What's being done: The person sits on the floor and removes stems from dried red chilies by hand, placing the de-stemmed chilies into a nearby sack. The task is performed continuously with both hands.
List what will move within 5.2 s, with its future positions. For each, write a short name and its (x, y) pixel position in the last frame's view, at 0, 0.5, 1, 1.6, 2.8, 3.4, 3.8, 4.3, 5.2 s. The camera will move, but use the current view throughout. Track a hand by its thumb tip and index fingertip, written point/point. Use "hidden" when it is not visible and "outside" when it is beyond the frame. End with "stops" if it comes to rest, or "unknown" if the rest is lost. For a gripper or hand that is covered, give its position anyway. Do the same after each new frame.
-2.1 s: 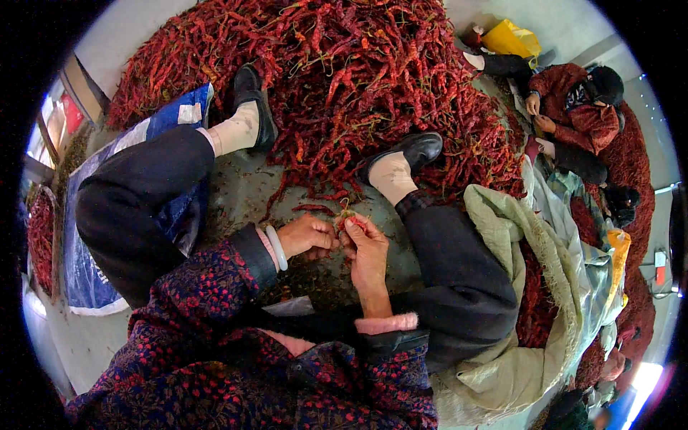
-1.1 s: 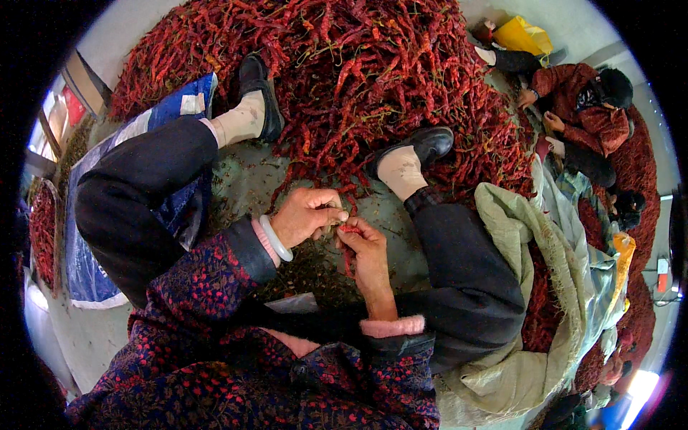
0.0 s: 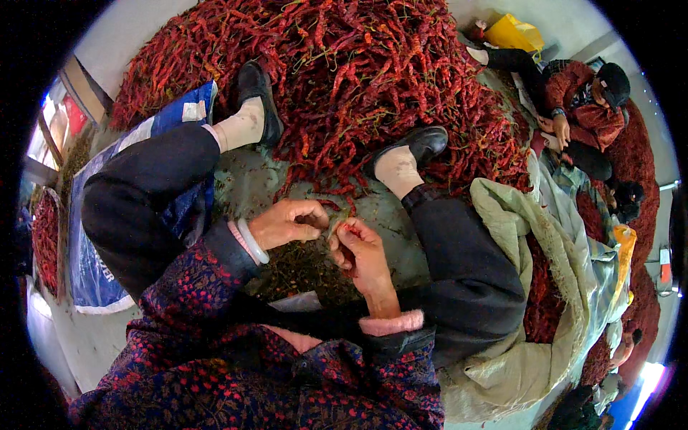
bunch of dried red chilies: (344, 242) (338, 239) (337, 247) (325, 240) (354, 254) (360, 244) (356, 230) (362, 225) (352, 253)
curved dried red chili: (329, 203) (329, 203) (329, 203) (329, 203) (329, 203) (323, 199) (343, 219) (349, 213) hidden
left hand: (318, 234)/(323, 228) (331, 235)/(324, 228) (328, 232)/(323, 236) (319, 217)/(313, 225) (350, 224)/(342, 220) (328, 212)/(320, 208) (332, 230)/(327, 225) (329, 227)/(324, 229) (306, 199)/(314, 190)
right hand: (342, 229)/(336, 232) (326, 244)/(323, 241) (335, 232)/(329, 242) (325, 245)/(326, 254) (353, 238)/(351, 235) (367, 224)/(366, 222) (356, 207)/(355, 207) (376, 207)/(372, 209) (364, 214)/(364, 220)

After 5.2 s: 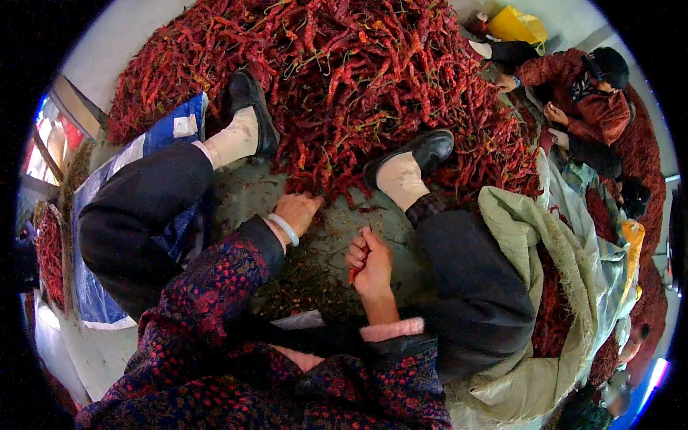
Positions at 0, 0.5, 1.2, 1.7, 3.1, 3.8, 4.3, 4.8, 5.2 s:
bunch of dried red chilies: (355, 269) (351, 271) (347, 268) (333, 249) (328, 274) (334, 281) (336, 287) (329, 291) (326, 303)
dark red dried chili: hidden (317, 205) (323, 252) (319, 260) hidden hidden hidden hidden hidden
left hand: (306, 211)/(315, 201) (303, 212)/(307, 202) (329, 237)/(326, 241) (324, 229)/(315, 236) (318, 242)/(311, 244) (329, 249)/(314, 248) (323, 248)/(311, 257) (314, 254)/(304, 260) (312, 251)/(302, 253)
right hand: (367, 228)/(367, 234) (358, 229)/(360, 230) (344, 224)/(341, 219) (319, 243)/(325, 237) (322, 253)/(327, 248) (325, 260)/(331, 260) (322, 264)/(326, 262) (312, 270)/(319, 268) (306, 278)/(311, 278)

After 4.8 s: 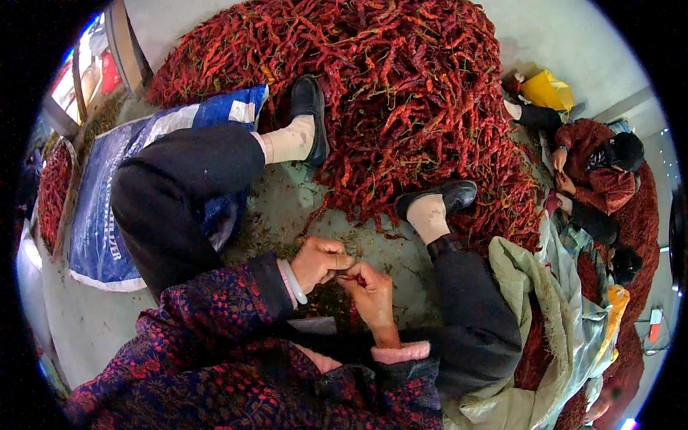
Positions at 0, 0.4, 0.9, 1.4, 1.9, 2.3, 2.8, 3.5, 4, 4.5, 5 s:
bunch of dried red chilies: (354, 301) (349, 311) (359, 306) (349, 307) (363, 285) (361, 292) (359, 286) (345, 287) (344, 290) (347, 291) (350, 299)
thin dried red chili: (313, 216) (313, 216) (313, 216) (313, 216) (312, 216) (312, 216) (347, 241) (342, 278) (342, 285) (345, 288) (349, 297)
left hand: (349, 266)/(338, 269) (346, 262)/(335, 262) (352, 265)/(336, 276) (355, 281)/(340, 276) (317, 238)/(314, 234) (309, 224)/(300, 217) (336, 254)/(327, 261) (340, 250)/(328, 262) (338, 255)/(330, 260) (337, 253)/(331, 257) (337, 258)/(331, 264)
right hand: (342, 280)/(349, 279) (335, 286)/(340, 286) (349, 277)/(344, 277) (345, 276)/(339, 275) (373, 256)/(370, 260) (367, 254)/(368, 260) (367, 247)/(361, 247) (340, 260)/(339, 256) (334, 266)/(335, 261) (336, 268)/(340, 264) (335, 273)/(339, 270)

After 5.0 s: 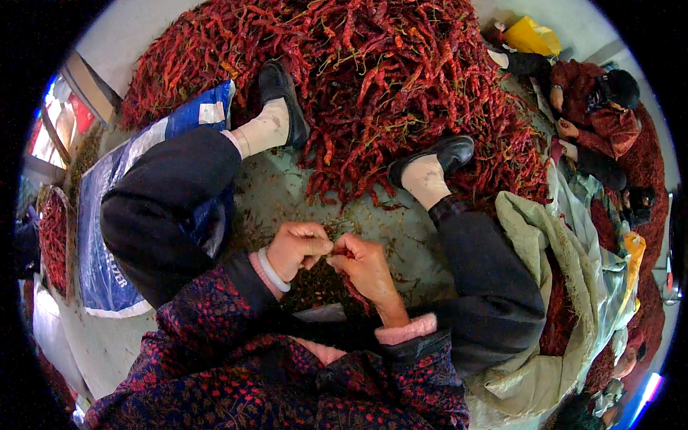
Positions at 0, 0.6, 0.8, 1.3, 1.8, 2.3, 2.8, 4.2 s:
bunch of dried red chilies: (353, 283) (381, 271) (369, 266) (364, 265) (361, 266) (362, 263) (358, 254) (353, 236)
long dried red chili: hidden hidden hidden hidden (340, 194) (339, 193) (359, 201) (339, 198)
left hand: (330, 243)/(325, 250) (321, 244)/(319, 246) (327, 233)/(334, 224) (324, 177)/(330, 167) (329, 195)/(321, 194) (320, 195)/(320, 202) (343, 229)/(339, 229) (332, 235)/(332, 229)
right hand: (332, 258)/(336, 254) (367, 236)/(367, 234) (368, 232)/(367, 231) (361, 231)/(362, 233) (360, 227)/(358, 232) (363, 224)/(360, 225) (360, 219)/(362, 221) (341, 234)/(356, 220)

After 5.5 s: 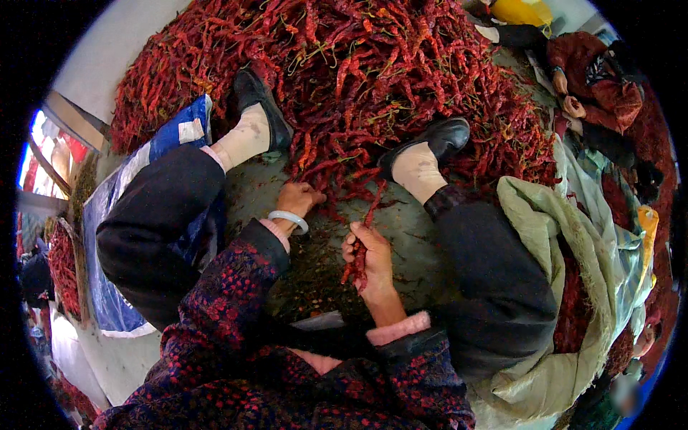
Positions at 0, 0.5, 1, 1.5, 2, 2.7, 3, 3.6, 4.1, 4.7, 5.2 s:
bunch of dried red chilies: (358, 261) (357, 259) (353, 256) (357, 260) (364, 258) (360, 260) (359, 259) (361, 256) (364, 251) (368, 263) (370, 279)
long dried red chili: (374, 204) (376, 203) (382, 201) (382, 199) (390, 203) (394, 203) (393, 204) (397, 205) (395, 195) (361, 201) (363, 231)
wrinkled dried red chili: (326, 197) (320, 190) (342, 209) (347, 224) (358, 226) (357, 238) (357, 247) (359, 236) (352, 230) hidden hidden
left hand: (324, 196)/(313, 201) (316, 208)/(304, 207) (331, 222)/(326, 210) (340, 230)/(345, 220) (333, 220)/(338, 223) (337, 241)/(347, 233) (343, 258)/(349, 244) (341, 237)/(340, 228) (340, 222)/(334, 224) (351, 220)/(340, 225) (336, 243)/(329, 250)
right hand: (358, 224)/(356, 227) (356, 222)/(356, 222) (350, 220)/(357, 217) (361, 218)/(360, 217) (376, 214)/(367, 222) (367, 226)/(363, 226) (371, 231)/(372, 224) (373, 226)/(376, 220) (366, 222)/(370, 216) (351, 229)/(351, 225) (344, 253)/(345, 252)

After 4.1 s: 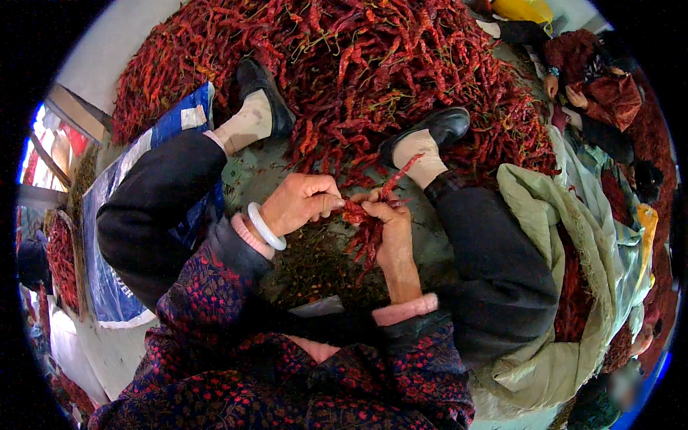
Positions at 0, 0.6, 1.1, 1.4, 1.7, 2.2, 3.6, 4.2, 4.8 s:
bunch of dried red chilies: (365, 233) (369, 244) (372, 260) (377, 262) (377, 255) (373, 255) (377, 247) (372, 245) (362, 246)
long dried red chili: (397, 177) (363, 183) (365, 212) (373, 212) (392, 186) (385, 182) (395, 186) (396, 185) (388, 181)
left hand: (342, 203)/(336, 206) (353, 201)/(342, 205) (337, 223)/(330, 231) (338, 228)/(331, 234) (347, 192)/(356, 195) (353, 208)/(355, 208) (339, 240)/(340, 230) (342, 229)/(338, 233) (325, 190)/(334, 187)
right hand: (368, 204)/(371, 198) (353, 210)/(352, 207) (345, 233)/(346, 233) (351, 234)/(349, 237) (377, 205)/(366, 206) (367, 207)/(362, 224) (384, 193)/(378, 207) (385, 191)/(376, 202) (367, 198)/(355, 201)

